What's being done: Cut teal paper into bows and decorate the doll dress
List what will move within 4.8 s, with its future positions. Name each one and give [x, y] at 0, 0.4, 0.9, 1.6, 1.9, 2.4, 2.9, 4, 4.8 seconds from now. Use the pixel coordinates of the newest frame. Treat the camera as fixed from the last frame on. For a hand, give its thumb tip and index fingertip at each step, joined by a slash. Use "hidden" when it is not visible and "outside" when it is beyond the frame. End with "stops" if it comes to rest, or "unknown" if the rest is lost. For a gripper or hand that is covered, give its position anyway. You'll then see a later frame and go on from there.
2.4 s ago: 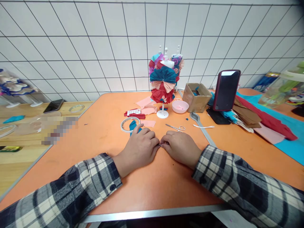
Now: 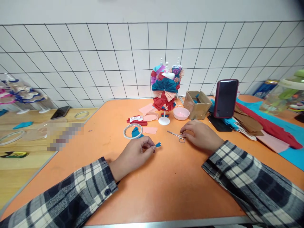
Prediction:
small teal and pink paper bow: [158, 145] [159, 147] [169, 158] [160, 139] [160, 138] [162, 140] [162, 142] [159, 166] [162, 158]
small metal scissors: [177, 136] [177, 135] [170, 141] [164, 143] [163, 146] [163, 144] [163, 140] [166, 139] [166, 139]
left hand: [154, 148]/[154, 151] [153, 149]/[153, 151] [164, 160]/[168, 162] [159, 141]/[158, 144] [160, 142]/[158, 144] [160, 143]/[160, 144] [160, 145]/[160, 145] [156, 164]/[159, 167] [154, 157]/[160, 157]
right hand: [184, 134]/[181, 134] [183, 134]/[183, 136] [174, 138]/[173, 140] [163, 142]/[164, 145] [163, 139]/[164, 141] [159, 143]/[160, 145] [158, 145]/[161, 147] [161, 160]/[161, 161] [168, 137]/[162, 141]

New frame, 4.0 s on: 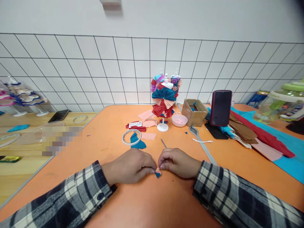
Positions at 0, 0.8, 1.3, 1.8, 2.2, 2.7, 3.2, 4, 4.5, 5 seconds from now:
small teal and pink paper bow: [158, 173] [161, 164] [161, 162] [163, 162] [162, 164] [159, 156] [158, 151] [158, 150] [160, 150] [161, 151]
left hand: [155, 171]/[158, 175] [153, 164]/[159, 163] [153, 164]/[160, 163] [155, 164]/[162, 165] [154, 163]/[160, 163] [151, 154]/[156, 156] [155, 152]/[155, 154] [154, 154]/[152, 156] [154, 153]/[157, 155] [159, 152]/[159, 154]
right hand: [160, 167]/[160, 168] [167, 143]/[161, 147] [158, 160]/[160, 159] [160, 153]/[157, 154] [163, 158]/[163, 158] [162, 153]/[161, 154] [161, 156]/[160, 156] [158, 151]/[157, 160] [158, 154]/[158, 156] [158, 154]/[163, 157]

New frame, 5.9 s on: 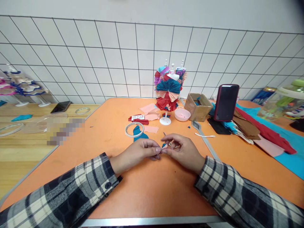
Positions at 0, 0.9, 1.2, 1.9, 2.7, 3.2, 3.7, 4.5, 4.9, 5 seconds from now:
small teal and pink paper bow: [163, 147] [163, 147] [163, 146] [162, 150] [156, 140] [155, 141] [157, 148] [156, 143] stops
small metal scissors: [169, 141] [169, 141] [169, 141] [169, 141] [168, 141] [172, 137] [168, 147] [167, 145] [163, 156] [163, 156]
left hand: [163, 150]/[162, 154] [162, 149]/[161, 155] [162, 149]/[161, 155] [163, 149]/[162, 152] [156, 140]/[154, 141] [158, 144]/[154, 142] [162, 151]/[159, 150] [157, 144]/[156, 144] stops
right hand: [162, 150]/[162, 140] [162, 150]/[158, 142] [164, 153]/[159, 144] [162, 151]/[162, 151] [180, 148]/[175, 149] [163, 145]/[166, 142] [163, 150]/[164, 145] [163, 155]/[165, 149] [160, 169]/[162, 160] [159, 169]/[163, 161]

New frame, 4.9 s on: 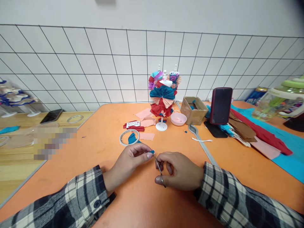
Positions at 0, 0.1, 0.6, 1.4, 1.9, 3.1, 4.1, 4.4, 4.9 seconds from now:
small teal and pink paper bow: [152, 152] [153, 154] [154, 154] [153, 156] [155, 154] [158, 160] [155, 156] [157, 170] [157, 167]
small metal scissors: [159, 168] [160, 168] [159, 169] [161, 168] [162, 162] [168, 151] stops
left hand: [153, 154]/[151, 153] [155, 155]/[153, 155] [155, 157]/[153, 156] [154, 160]/[154, 158] [155, 158]/[154, 157] [157, 166]/[164, 159] [155, 158]/[156, 156] [159, 170]/[161, 171] [158, 165]/[160, 168]
right hand: [156, 183]/[159, 171] [156, 182]/[160, 172] [155, 181]/[162, 173] [158, 179]/[163, 177] [161, 173]/[160, 167] [165, 157]/[162, 158] [159, 160]/[159, 143] [157, 172]/[154, 164] [160, 165]/[157, 167]

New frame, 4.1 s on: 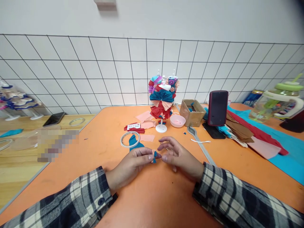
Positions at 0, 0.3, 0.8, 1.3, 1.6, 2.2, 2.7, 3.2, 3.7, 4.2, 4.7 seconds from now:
small teal and pink paper bow: [155, 156] [157, 169] [157, 167] [155, 155] [153, 155] [151, 150] [152, 152] [156, 158] [154, 157] [154, 157] [154, 153]
small metal scissors: [167, 150] [167, 150] [167, 150] [167, 150] [170, 152] [164, 154] [160, 165] [161, 170] [162, 167] [162, 166] [167, 154]
left hand: [155, 158]/[156, 157] [159, 170]/[161, 171] [157, 165]/[160, 168] [154, 158]/[155, 158] [154, 157]/[154, 158] [152, 153]/[152, 154] [153, 154]/[153, 154] [156, 161]/[157, 161] [155, 160]/[156, 161] [156, 162]/[156, 163] [153, 154]/[156, 156]
right hand: [159, 160]/[159, 144] [157, 171]/[155, 164] [160, 164]/[157, 166] [172, 154]/[173, 155] [179, 154]/[177, 156] [170, 161]/[169, 157] [159, 184]/[162, 171] [158, 187]/[162, 175] [159, 181]/[158, 172] [161, 179]/[159, 173] [167, 165]/[170, 157]

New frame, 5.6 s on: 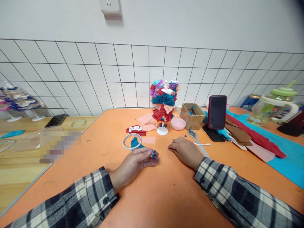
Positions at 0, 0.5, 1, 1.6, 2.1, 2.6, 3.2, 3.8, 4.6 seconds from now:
left hand: [153, 151]/[156, 155] [156, 152]/[160, 156] [159, 161]/[159, 156] [160, 159]/[160, 158] [159, 158]/[160, 157] [156, 155]/[160, 156] [160, 159]/[164, 159] [159, 158]/[159, 158] [157, 155]/[158, 151]
right hand: [171, 148]/[168, 149] [177, 143]/[177, 145] [186, 136]/[185, 137] [197, 109]/[196, 108] [198, 108]/[195, 107] [162, 153]/[159, 151] [161, 156]/[160, 156] stops

